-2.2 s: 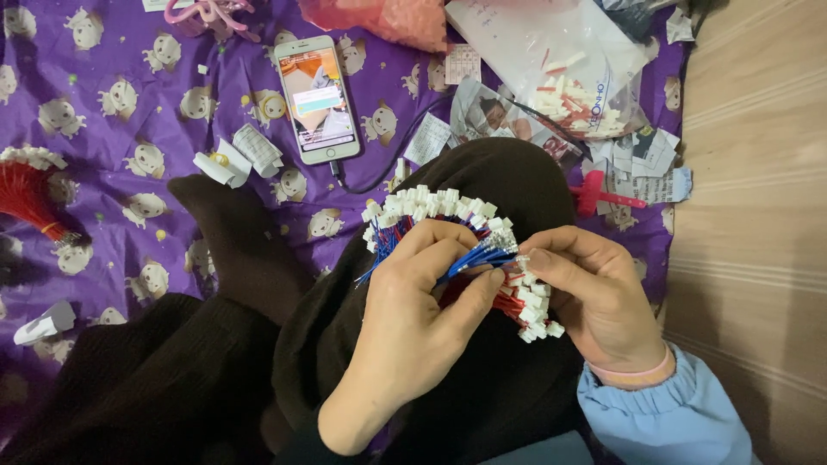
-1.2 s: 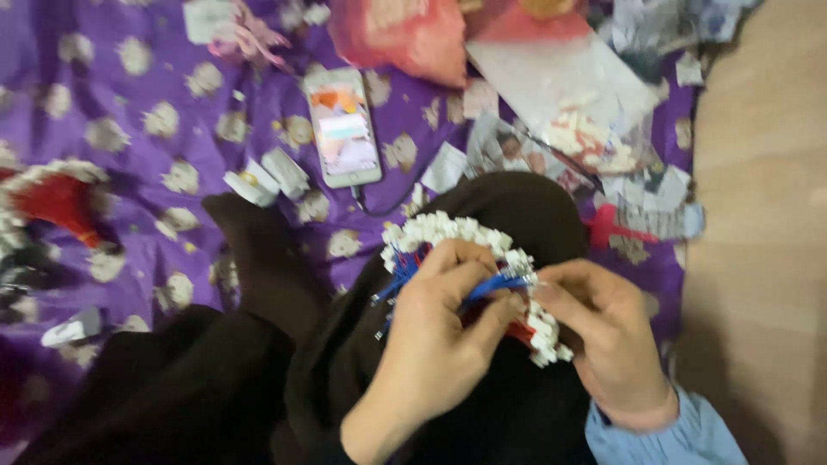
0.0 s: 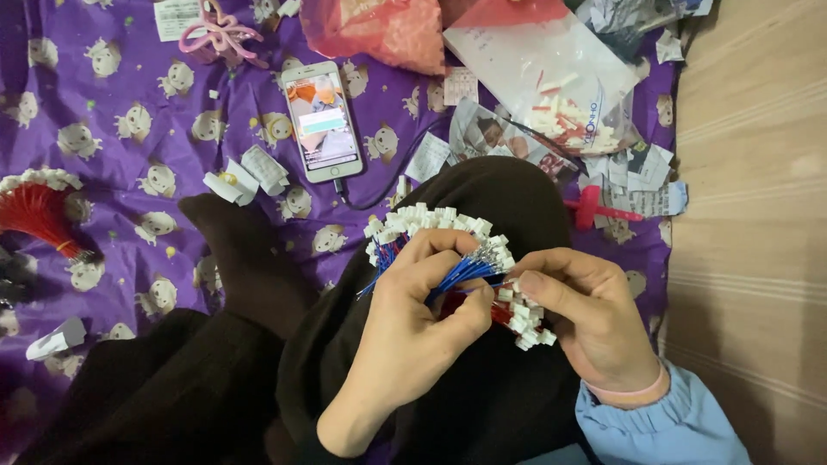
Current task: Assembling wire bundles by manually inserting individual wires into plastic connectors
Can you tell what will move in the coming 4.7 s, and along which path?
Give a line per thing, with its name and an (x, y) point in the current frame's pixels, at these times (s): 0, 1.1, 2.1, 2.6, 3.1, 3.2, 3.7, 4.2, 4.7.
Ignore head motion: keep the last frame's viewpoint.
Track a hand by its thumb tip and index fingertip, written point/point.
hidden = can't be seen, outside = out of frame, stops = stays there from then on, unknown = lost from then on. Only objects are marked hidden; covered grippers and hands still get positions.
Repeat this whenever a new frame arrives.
bunch of loose blue wires: (460, 273) (477, 290) (467, 270) (287, 244) (449, 272) (445, 271) (450, 280) (464, 291) (461, 284)
left hand: (486, 301)/(486, 307) (492, 313)/(487, 306) (471, 284)/(478, 261) (327, 227)/(371, 223) (479, 297)/(486, 298) (478, 294)/(486, 298) (483, 297)/(482, 313) (487, 306)/(487, 319) (483, 294)/(488, 300)
right hand: (531, 284)/(518, 268) (533, 274)/(525, 270) (513, 296)/(524, 255) (535, 269)/(530, 260) (530, 273)/(512, 260) (525, 273)/(509, 258) (531, 270)/(519, 260) (535, 270)/(521, 258) (525, 271)/(516, 255)

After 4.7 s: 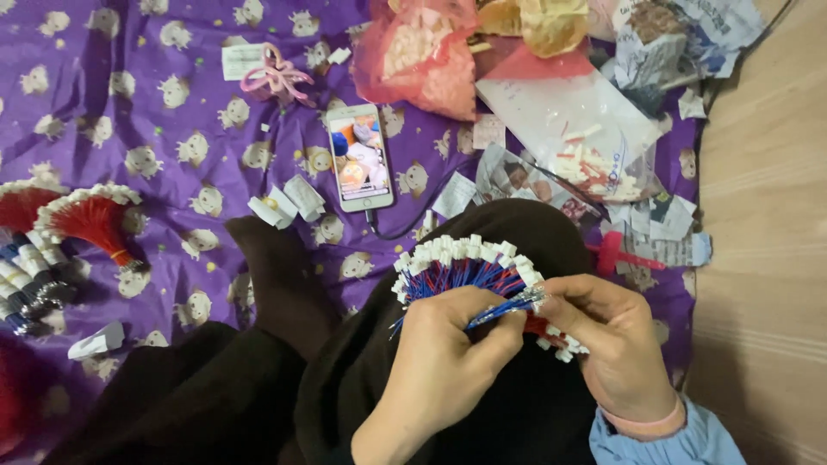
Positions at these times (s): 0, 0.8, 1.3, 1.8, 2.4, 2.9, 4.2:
bunch of loose blue wires: (491, 314) (219, 296) (260, 304) (492, 331) (503, 311) (487, 303) (488, 310)
left hand: (512, 325)/(515, 331) (236, 271)/(252, 275) (271, 268)/(248, 258) (506, 348)/(514, 334) (493, 329)/(510, 294) (497, 317)/(484, 296) (513, 325)/(510, 313)
right hand: (548, 307)/(540, 292) (554, 297)/(546, 281) (557, 296)/(555, 276) (576, 296)/(560, 282) (553, 337)/(553, 288) (563, 320)/(560, 289) (564, 318)/(552, 298)

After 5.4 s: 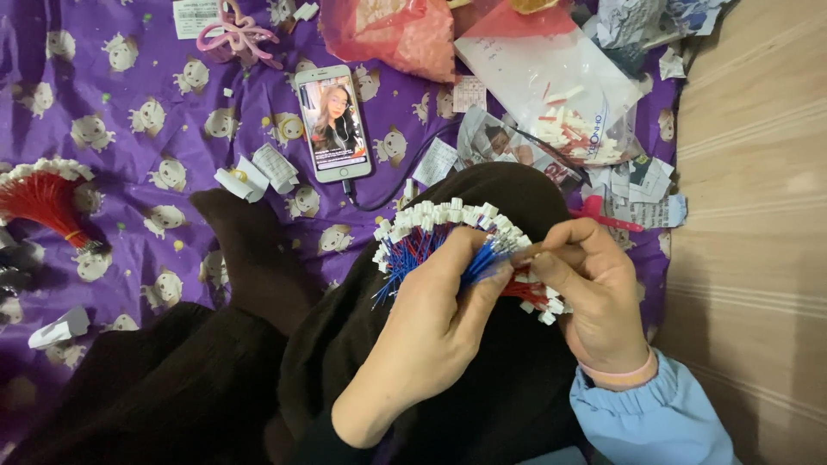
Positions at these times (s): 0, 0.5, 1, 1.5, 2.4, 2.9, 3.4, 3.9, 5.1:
bunch of loose blue wires: (478, 266) (483, 270) (488, 271) (491, 272) (360, 252) (486, 278) (491, 274) (490, 267) (475, 243)
left hand: (503, 277)/(500, 265) (499, 289)/(494, 266) (499, 289)/(498, 265) (500, 290)/(501, 267) (397, 238)/(423, 245) (496, 296)/(500, 276) (497, 297)/(494, 297) (498, 288)/(496, 293) (481, 262)/(482, 251)
right hand: (542, 262)/(550, 242) (548, 277)/(536, 246) (550, 268)/(537, 254) (543, 269)/(535, 254) (538, 288)/(531, 266) (539, 290)/(539, 270) (541, 286)/(538, 261) (531, 285)/(524, 273) (537, 273)/(524, 250)

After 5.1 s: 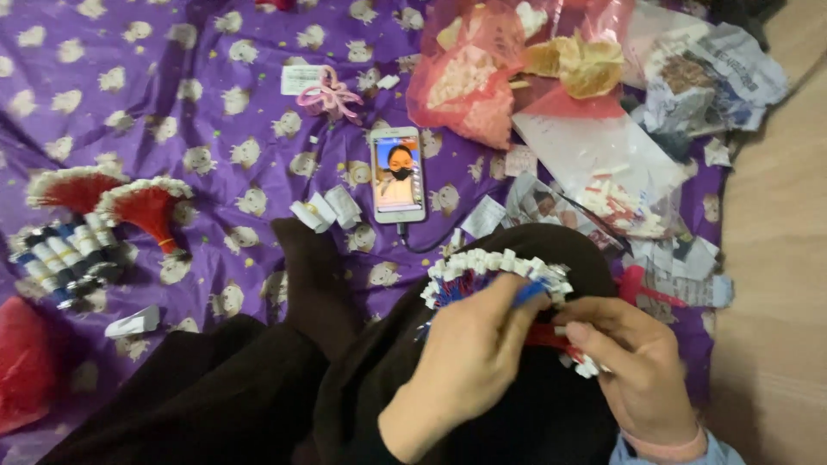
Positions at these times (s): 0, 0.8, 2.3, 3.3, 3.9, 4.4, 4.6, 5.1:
bunch of loose blue wires: (527, 293) (521, 302) (515, 286) (499, 314) (496, 306) (511, 313) (522, 316) (504, 294)
left hand: (532, 311)/(533, 302) (533, 334)/(531, 335) (536, 314)/(534, 304) (507, 333)/(504, 311) (514, 338)/(514, 330) (522, 338)/(516, 346) (533, 340)/(526, 345) (523, 307)/(510, 302)
right hand: (579, 331)/(567, 308) (577, 320)/(565, 308) (563, 344)/(574, 299) (562, 335)/(550, 313) (564, 330)/(555, 308) (565, 329)/(557, 313) (564, 332)/(561, 319) (578, 333)/(565, 301)

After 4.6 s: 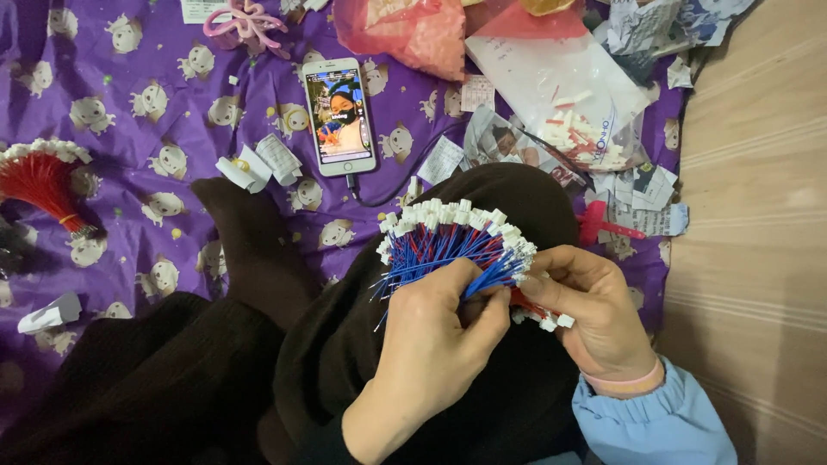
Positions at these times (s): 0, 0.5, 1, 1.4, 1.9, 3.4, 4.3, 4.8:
bunch of loose blue wires: (486, 278) (465, 254) (485, 267) (484, 269) (494, 267) (495, 271) (496, 252) (490, 284)
left hand: (498, 302)/(491, 308) (486, 268)/(472, 264) (501, 284)/(503, 285) (510, 293)/(503, 284) (500, 283)/(493, 283) (504, 284)/(493, 274) (504, 267)/(496, 267) (496, 306)/(493, 283)
right hand: (531, 288)/(529, 275) (546, 288)/(532, 255) (547, 287)/(534, 264) (553, 282)/(538, 265) (556, 278)/(544, 258) (555, 272)/(541, 262) (527, 292)/(540, 266) (546, 288)/(542, 263)

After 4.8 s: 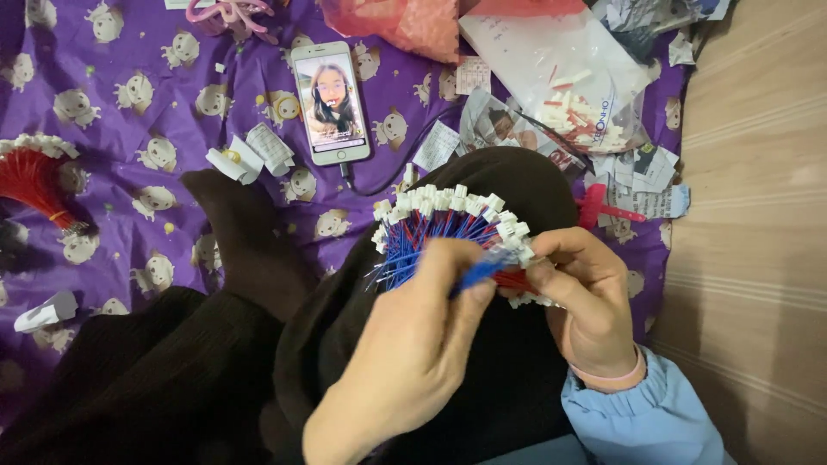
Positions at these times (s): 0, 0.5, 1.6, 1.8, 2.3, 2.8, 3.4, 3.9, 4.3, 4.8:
bunch of loose blue wires: (478, 271) (466, 265) (468, 247) (470, 248) (472, 243) (465, 242) (489, 270) (471, 273) (448, 261) (464, 266)
left hand: (484, 294)/(482, 270) (483, 290)/(487, 286) (485, 293)/(478, 303) (481, 288)/(477, 300) (483, 281)/(481, 298) (480, 266)/(473, 281) (484, 274)/(475, 270) (471, 280)/(472, 240) (464, 266)/(465, 242) (472, 286)/(472, 271)
right hand: (539, 273)/(535, 247) (535, 277)/(527, 243) (532, 286)/(524, 253) (531, 288)/(525, 253) (529, 284)/(522, 251) (537, 265)/(514, 241) (528, 274)/(528, 246) (517, 272)/(526, 249) (523, 258)/(520, 239) (530, 259)/(532, 237)

